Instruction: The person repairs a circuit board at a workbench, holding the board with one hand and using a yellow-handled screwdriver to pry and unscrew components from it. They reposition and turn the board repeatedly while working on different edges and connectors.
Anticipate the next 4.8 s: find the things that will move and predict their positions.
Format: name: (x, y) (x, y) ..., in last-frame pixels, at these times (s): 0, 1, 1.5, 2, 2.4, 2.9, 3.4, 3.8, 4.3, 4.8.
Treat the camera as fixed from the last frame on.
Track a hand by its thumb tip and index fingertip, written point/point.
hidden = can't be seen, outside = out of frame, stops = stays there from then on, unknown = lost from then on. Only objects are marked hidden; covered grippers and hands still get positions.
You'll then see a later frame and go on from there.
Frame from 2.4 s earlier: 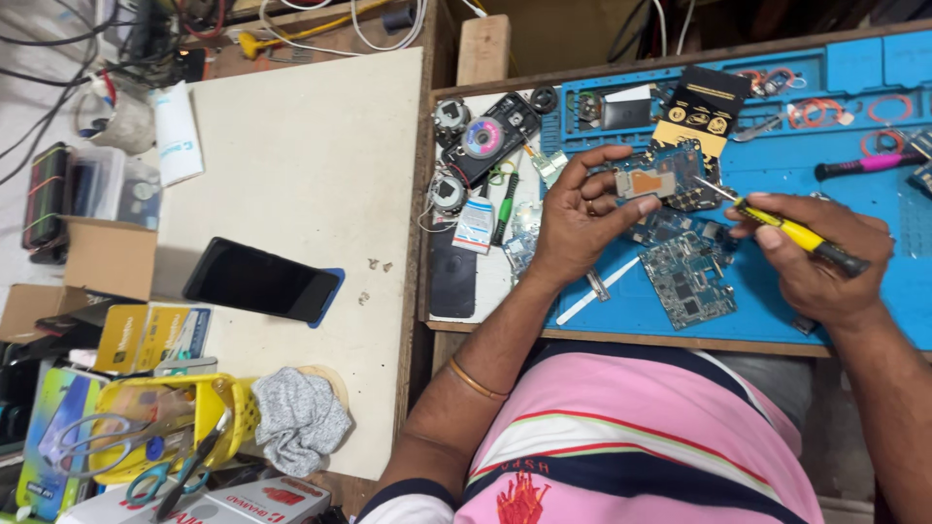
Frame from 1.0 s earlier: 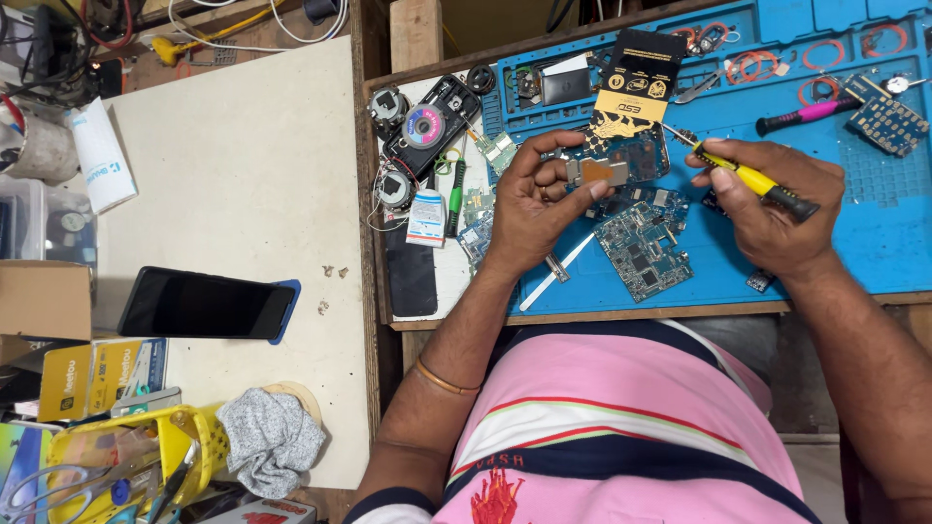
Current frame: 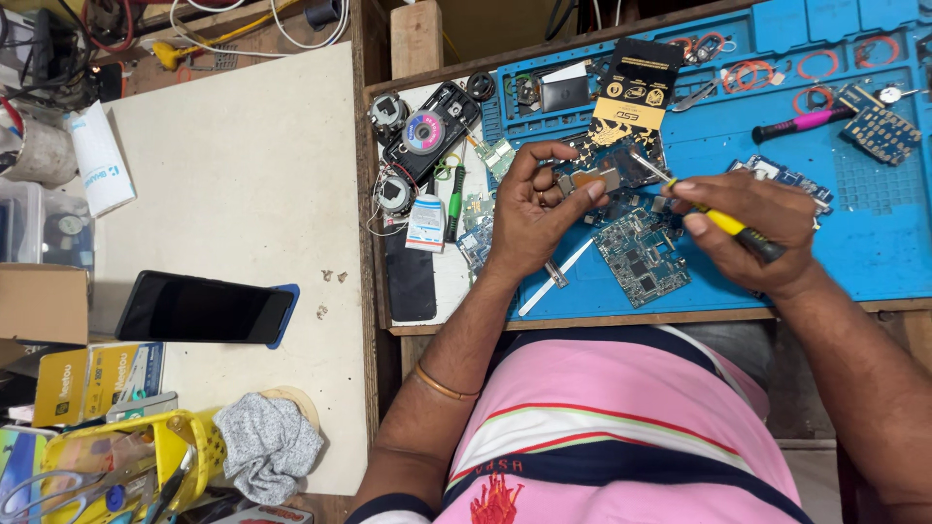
yellow-handled screwdriver: (717, 218) (725, 199) (714, 208) (708, 213) (703, 213) (715, 222) (690, 196) (688, 201) (647, 242) (622, 243)
small circuit board with copper-patched shield: (604, 173) (616, 176) (614, 168) (618, 174) (617, 171) (591, 175) (547, 151) (556, 160) (564, 156) (590, 176)
large teal circuit board with black chips: (641, 256) (641, 256) (641, 256) (641, 256) (641, 256) (641, 256) (641, 256) (641, 256) (641, 256) (621, 258)
left hand: (589, 189)/(573, 155) (597, 199)/(579, 162) (596, 193)/(587, 146) (607, 204)/(600, 156) (605, 201)/(599, 149) (571, 170)/(564, 132) (541, 155)/(517, 113) (551, 162)/(523, 116) (547, 158)/(534, 118) (569, 170)/(557, 140)
right hand: (688, 212)/(681, 187) (694, 197)/(691, 167) (685, 211)/(689, 170) (684, 214)/(673, 185) (681, 217)/(669, 189) (683, 222)/(674, 203) (659, 199)/(659, 178) (649, 215)/(661, 186) (627, 291)/(621, 223) (621, 288)/(598, 230)

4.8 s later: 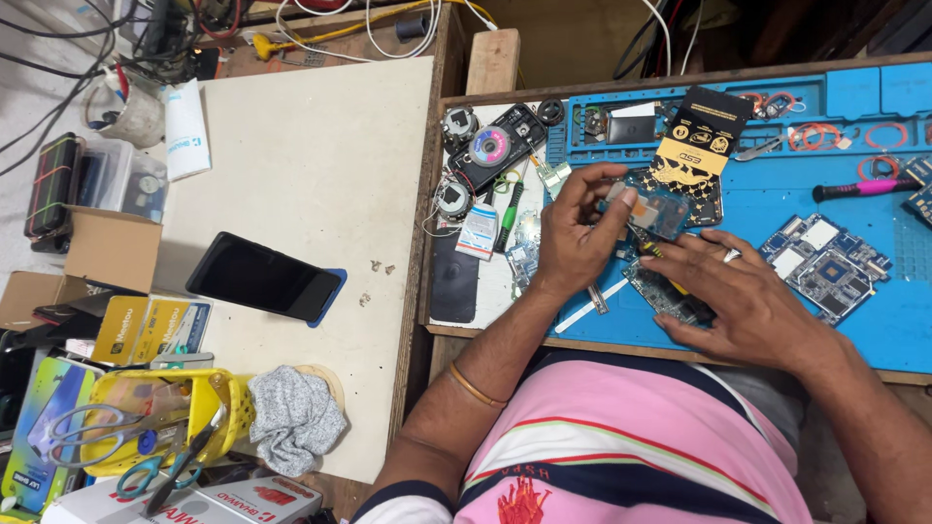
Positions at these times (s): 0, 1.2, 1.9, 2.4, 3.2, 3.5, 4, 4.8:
yellow-handled screwdriver: (670, 277) (740, 241) (756, 280) (750, 266) (743, 240) (741, 241) (762, 244) (811, 243)
large teal circuit board with black chips: (664, 293) (696, 249) (641, 220) (619, 199) (649, 224) (661, 228) (684, 211) (713, 209)
left hand: (628, 200)/(621, 170) (657, 232)/(670, 187) (595, 206)/(675, 167) (555, 166)/(645, 151) (595, 178)/(676, 178) (614, 186)/(671, 184) (615, 197)/(658, 207) (669, 270)/(667, 175)
right hand: (663, 321)/(648, 260) (699, 292)/(731, 236) (689, 295)/(765, 262) (714, 268)/(747, 243) (686, 273)/(729, 221) (680, 277)/(727, 226) (720, 252)/(746, 227) (780, 221)/(764, 236)

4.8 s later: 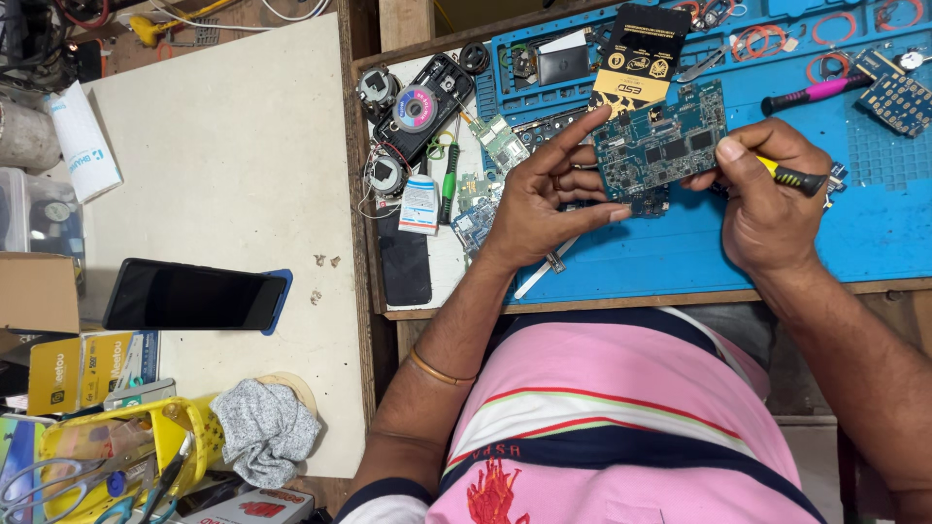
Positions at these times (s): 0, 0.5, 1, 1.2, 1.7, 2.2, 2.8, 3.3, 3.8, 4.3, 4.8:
yellow-handled screwdriver: (762, 164) (742, 176) (682, 208) (680, 205) (686, 209) (705, 183) (684, 201) (696, 194) (697, 189) stops
large teal circuit board with black chips: (660, 141) (636, 127) (640, 131) (638, 131) (636, 128) (625, 119) (627, 123) (621, 116) stops
left hand: (619, 217)/(602, 113) (615, 192)/(585, 106) (618, 198)/(595, 114) (618, 197)/(593, 113) (616, 195)/(589, 110) (601, 184)/(572, 95) (601, 182)/(567, 96) (598, 179)/(562, 95) (609, 188)/(572, 111) stops
right hand: (727, 145)/(713, 164) (724, 176)/(726, 141) (661, 208)/(661, 186) (660, 208)/(659, 186) (667, 207)/(663, 186) (685, 184)/(685, 157) (663, 202)/(664, 176) (671, 198)/(675, 169) (675, 193)/(678, 164) stops

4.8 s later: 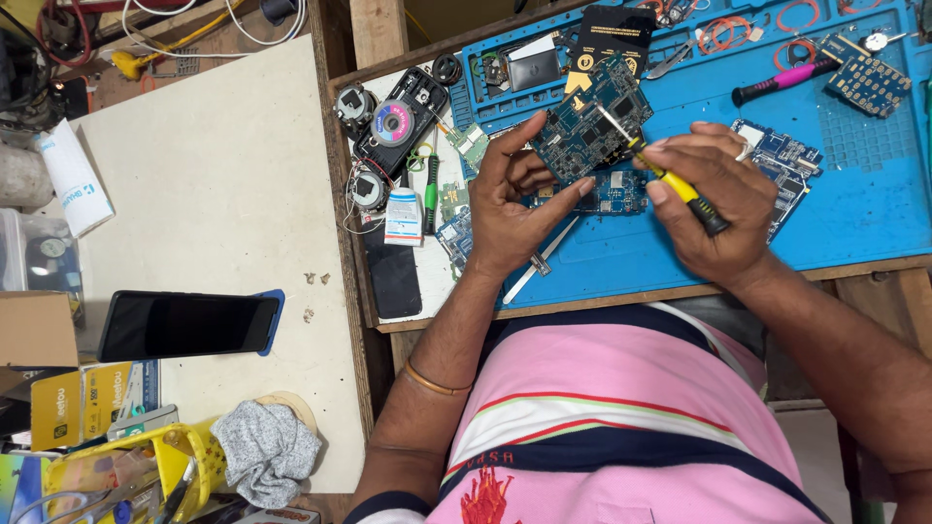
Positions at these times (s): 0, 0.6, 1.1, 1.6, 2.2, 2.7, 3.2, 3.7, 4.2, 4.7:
yellow-handled screwdriver: (673, 180) (663, 186) (667, 188) (656, 196) (652, 202) (689, 165) (675, 178) (685, 190) (692, 201) (687, 204)
left hand: (583, 188)/(544, 117) (580, 186)/(540, 114) (575, 184)/(533, 106) (577, 185)/(538, 109) (577, 184)/(537, 108) (567, 179)/(523, 102) stops
right hand: (650, 184)/(647, 157) (644, 191)/(643, 161) (645, 193)/(644, 163) (639, 200)/(636, 173) (632, 204)/(629, 178) (670, 169)/(668, 141) (654, 183)/(653, 153) (656, 182)/(666, 167) (662, 190)/(665, 180) (656, 196)/(659, 185)

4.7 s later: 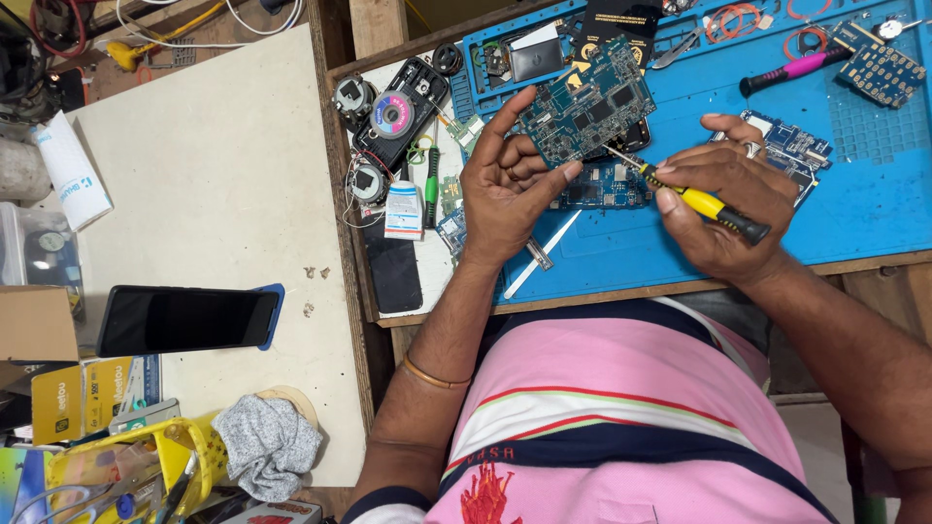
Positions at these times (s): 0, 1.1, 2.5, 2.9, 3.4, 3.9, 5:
yellow-handled screwdriver: (693, 198) (688, 193) (695, 193) (695, 193) (699, 196) (717, 170) (712, 161)
right hand: (662, 190)/(665, 178) (655, 189)/(661, 174) (662, 184)/(665, 175) (661, 187)/(667, 174) (663, 187)/(669, 176) (688, 168)/(686, 157) (679, 165)/(678, 157)

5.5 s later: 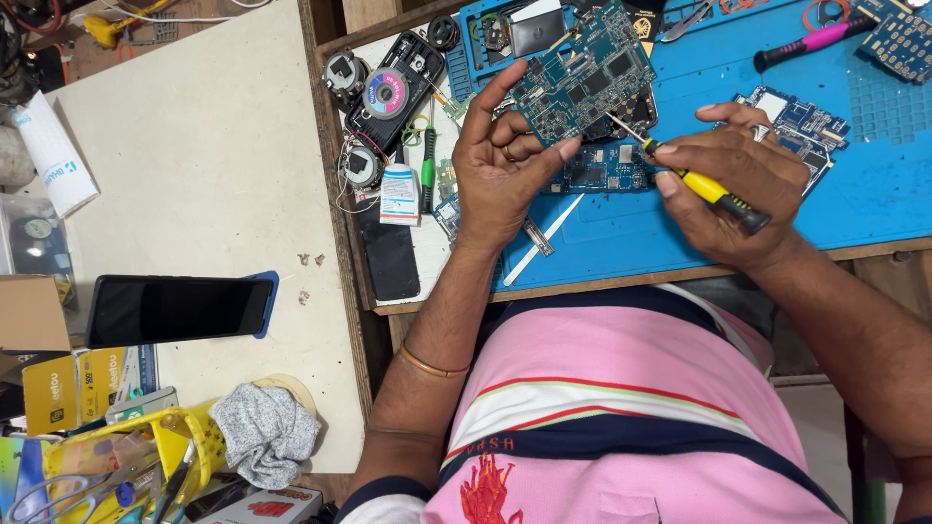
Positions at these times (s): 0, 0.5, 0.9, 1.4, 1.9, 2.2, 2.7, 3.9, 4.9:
yellow-handled screwdriver: (693, 180) (684, 180) (689, 182) (684, 184) (708, 165) (713, 174) (734, 125) (723, 132) (731, 119)
large teal circuit board with black chips: (581, 76) (586, 80) (583, 76) (585, 84) (585, 81) (576, 79) (601, 113) (617, 127) (619, 119)
left hand: (571, 149)/(518, 65) (575, 152)/(528, 68) (572, 151)/(523, 68) (574, 153)/(532, 68) (567, 152)/(521, 67) (561, 145)/(512, 60) (571, 164)/(548, 69) (606, 181)/(574, 82) (610, 184)/(571, 88)
right hand: (667, 176)/(669, 159) (654, 174)/(657, 157) (658, 175)/(661, 162) (657, 178)/(657, 165) (674, 160)/(680, 143) (682, 162)/(684, 153) (702, 136)/(726, 90) (698, 137)/(706, 110) (701, 120)/(712, 90)

